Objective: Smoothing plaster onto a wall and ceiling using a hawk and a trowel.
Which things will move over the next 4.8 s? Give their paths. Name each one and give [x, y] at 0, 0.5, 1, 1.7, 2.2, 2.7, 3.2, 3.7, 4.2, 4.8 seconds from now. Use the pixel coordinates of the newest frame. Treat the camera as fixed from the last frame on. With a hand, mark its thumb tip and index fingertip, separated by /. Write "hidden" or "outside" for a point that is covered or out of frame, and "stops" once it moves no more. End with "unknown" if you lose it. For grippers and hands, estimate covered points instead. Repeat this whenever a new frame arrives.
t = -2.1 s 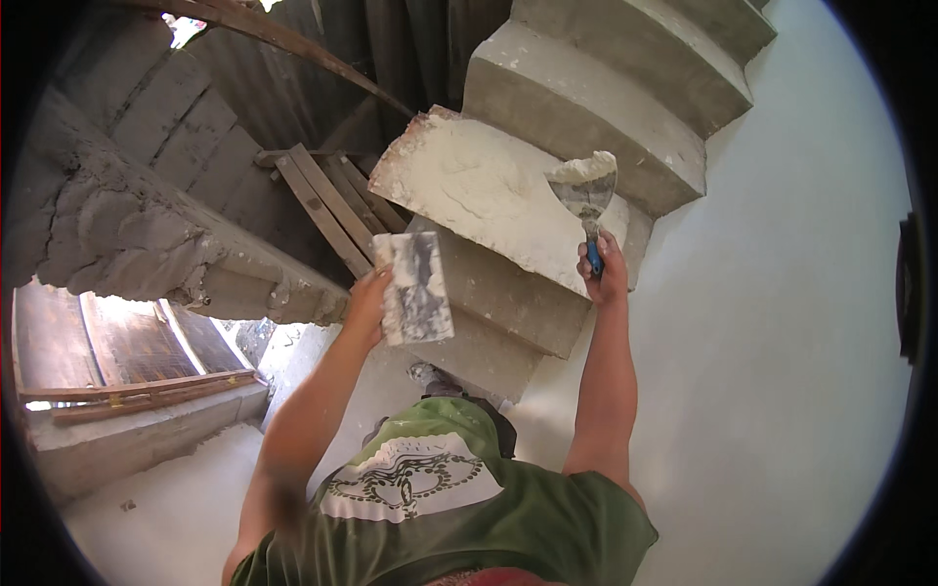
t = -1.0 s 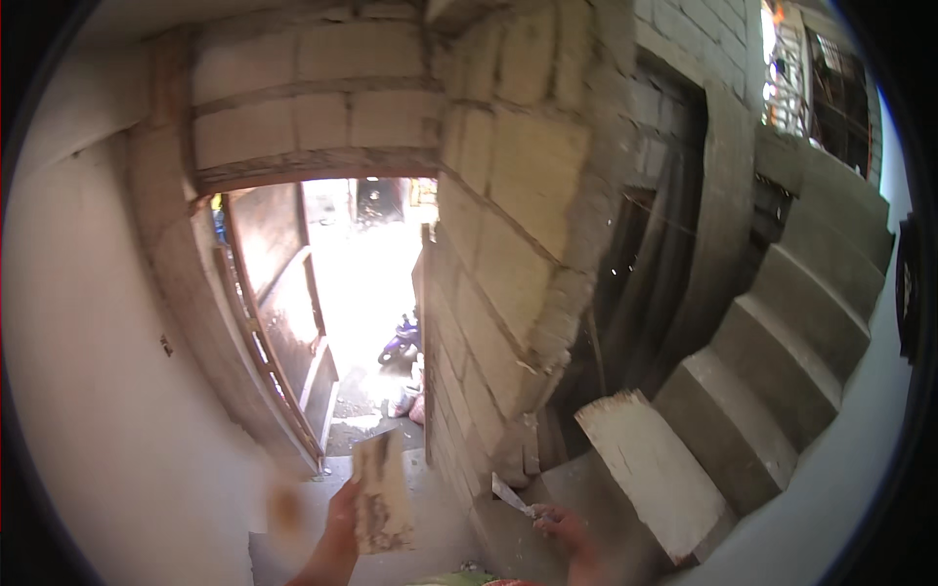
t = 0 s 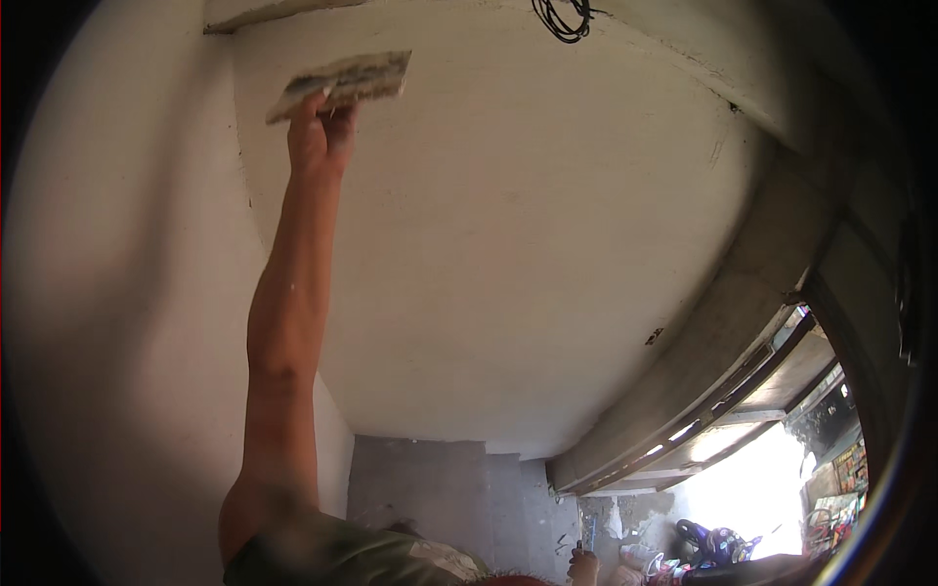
rectangular metal plastering blade: [340, 84] [339, 29] [378, 325] [373, 403] [383, 408] [388, 412] [387, 407] [394, 411] [386, 407] [326, 338]
putty knife with blue and black handle: [580, 548] [570, 472] [533, 305] [356, 1] [376, 9] [375, 14] [386, 17] [387, 13] [381, 16] [394, 320]
left hand: [330, 94]/[326, 82] [332, 26]/[329, 24] [356, 329]/[362, 313] [362, 413]/[362, 400] [372, 418]/[372, 403] [377, 417]/[380, 407] [378, 416]/[382, 405] [383, 422]/[388, 409] [370, 415]/[374, 400] [304, 337]/[322, 320]
right hand: [575, 552]/[575, 554] [545, 551]/[545, 551] [549, 354]/[560, 334] [386, 2]/outside [384, 14]/[379, 1] [388, 28]/[395, 14] [410, 38]/[422, 25] [401, 43]/[416, 29] [405, 36]/[417, 24] [445, 311]/[433, 294]

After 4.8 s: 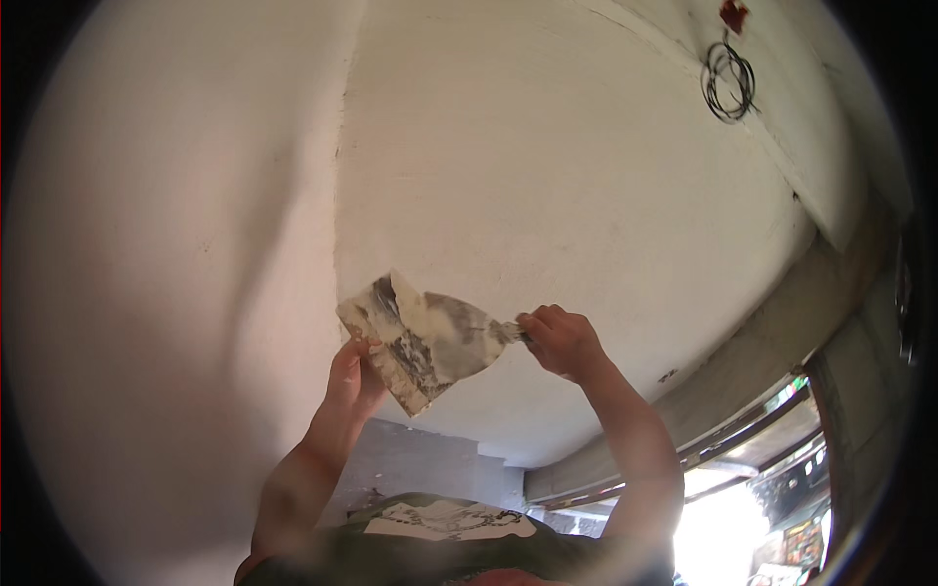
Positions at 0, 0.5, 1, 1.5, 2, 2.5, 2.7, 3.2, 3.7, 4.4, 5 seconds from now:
rectangular metal plastering blade: [396, 343] [517, 14] outside [466, 65] [409, 221] [412, 338] [366, 396] [330, 434] [343, 429] [345, 424] [403, 370]
putty knife with blue and black handle: [476, 334] [568, 427] [538, 575] [561, 396] [499, 300] [497, 194] [488, 94] [472, 45] [509, 35] outside [496, 62]
left hand: [370, 339]/[390, 318] [500, 4]/outside outside [450, 80]/[442, 55] [405, 261]/[381, 215] [416, 361]/[396, 325] [373, 414]/[354, 389] [332, 448]/[310, 431] [344, 442]/[330, 422] [345, 439]/[331, 414] [369, 370]/[372, 356]
right hand: [532, 334]/[529, 317] [566, 457]/[575, 451] outside [561, 435]/[552, 429] [528, 337]/[513, 332] [522, 244]/[502, 248] [495, 143]/[474, 142] [460, 91]/[479, 84] [482, 69]/[492, 71] outside [492, 72]/[472, 72]

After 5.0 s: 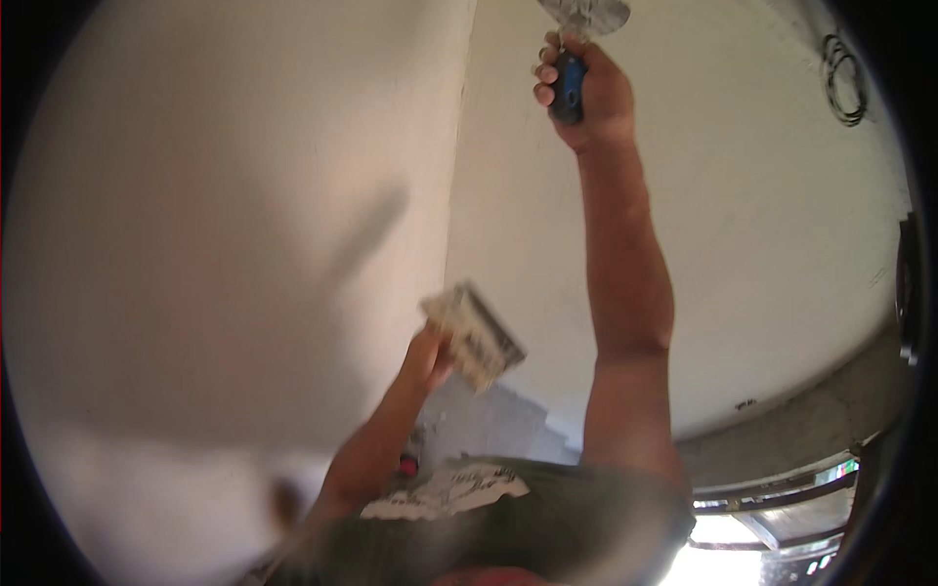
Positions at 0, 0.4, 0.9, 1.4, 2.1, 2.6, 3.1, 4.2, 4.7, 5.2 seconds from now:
rectangular metal plastering blade: [473, 335] [472, 286] [479, 296] [475, 298] [434, 176] outside outside [402, 332] [384, 335] [428, 317]
putty knife with blue and black handle: [577, 29] [523, 175] [497, 213] [538, 236] [537, 345] [557, 415] [563, 406] outside outside outside
left hand: [439, 330]/[446, 317] [450, 281]/[456, 262] [463, 279]/[482, 278] [455, 283]/[478, 282] [397, 172]/[410, 155] outside unknown
right hand: [574, 41]/[552, 41] [544, 196]/[523, 203] [518, 231]/[508, 241] [546, 274]/[543, 255] [543, 362]/[548, 355] [556, 430]/[556, 429] [565, 421]/[569, 420] outside outside [641, 39]/[643, 38]

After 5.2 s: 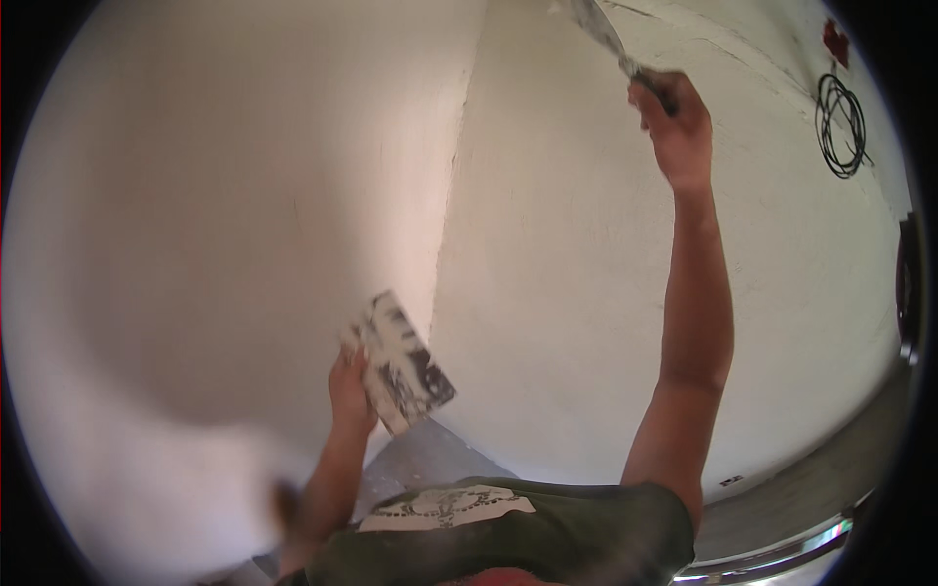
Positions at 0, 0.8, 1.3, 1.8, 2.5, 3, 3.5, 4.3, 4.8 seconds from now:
rectangular metal plastering blade: [399, 362] [409, 311] [418, 239] outside outside [457, 34] outside [462, 223] [430, 256]
putty knife with blue and black handle: [611, 44] [537, 279] [494, 326] [505, 423] [523, 436] [525, 445] [527, 440] [521, 249] [566, 242]
left hand: [362, 348]/[368, 332] [376, 295]/[396, 282] [376, 227]/[398, 206] outside outside [432, 34]/[427, 26] outside [444, 206]/[446, 190] [413, 244]/[416, 229]
right hand: [628, 88]/[634, 87] [569, 302]/[557, 304] [524, 345]/[518, 355] [525, 438]/[520, 445] [537, 451]/[535, 457] [535, 459]/[535, 466] [535, 453]/[536, 459] [541, 311]/[553, 284] [593, 274]/[598, 249]

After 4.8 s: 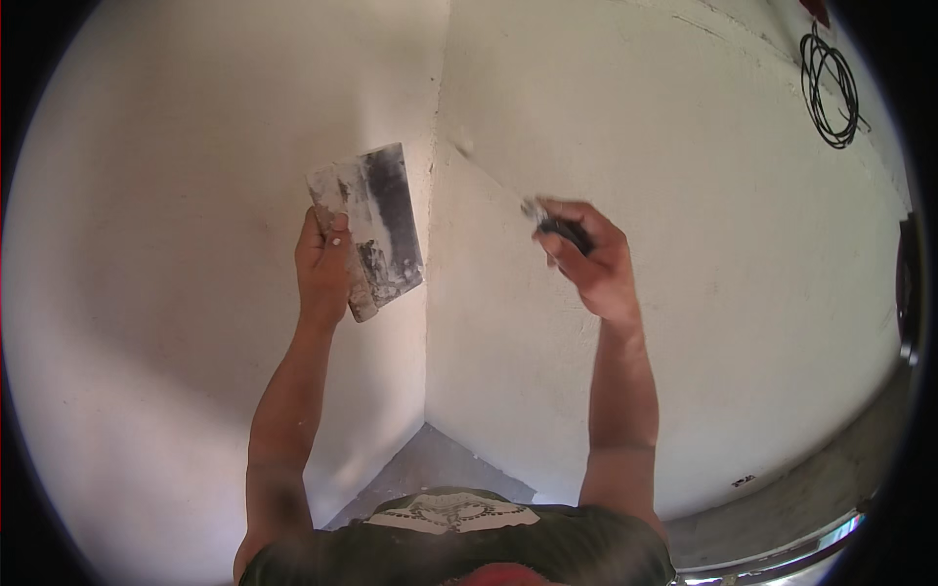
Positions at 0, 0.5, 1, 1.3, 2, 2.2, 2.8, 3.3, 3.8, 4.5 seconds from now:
rectangular metal plastering blade: [366, 229] [398, 239] [357, 210] [388, 273] [358, 332] [357, 326] [331, 44] [314, 48] [325, 33] [301, 31]
putty knife with blue and black handle: [516, 199] [528, 223] [498, 231] [476, 224] [450, 324] [456, 299] [449, 356] [459, 388] stops
left hand: [345, 214]/[353, 202] [357, 217]/[373, 196] [329, 207]/[332, 189] [376, 275]/[370, 257] [318, 293]/[337, 277] [314, 284]/[342, 270] [343, 52]/[368, 33] [336, 51]/[342, 38] [348, 48]/[344, 44] [323, 39]/[333, 21]
right hand: [551, 231]/[555, 204] [588, 244]/[570, 248] [541, 281]/[550, 252] [524, 292]/[536, 261] [515, 312]/[499, 315] [513, 292]/[500, 309] [481, 373]/[475, 379] [479, 403]/[476, 407] stops

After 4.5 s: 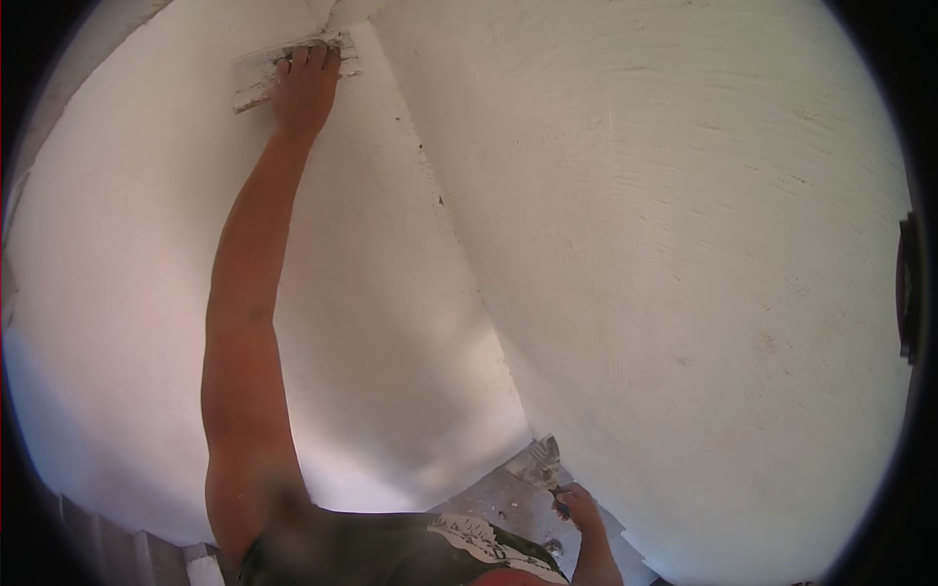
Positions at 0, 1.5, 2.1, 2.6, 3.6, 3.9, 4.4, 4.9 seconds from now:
rectangular metal plastering blade: [296, 70] [365, 337] [440, 389] [445, 390] [395, 185] [417, 179] [443, 367] [462, 355]
putty knife with blue and black handle: [544, 472] [434, 223] outside outside [593, 287] [592, 294] [449, 30] outside
left hand: [329, 72]/[334, 47] [347, 311]/[348, 308] [430, 370]/[436, 376] [437, 367]/[445, 371] [340, 160]/[352, 143] [378, 146]/[376, 147] [424, 351]/[427, 353] [445, 328]/[449, 332]
right hand: [560, 496]/[558, 493] [469, 251]/[471, 227] outside outside [636, 280]/[636, 292] [622, 319]/[619, 316] [475, 56]/[483, 57] [505, 0]/[511, 5]

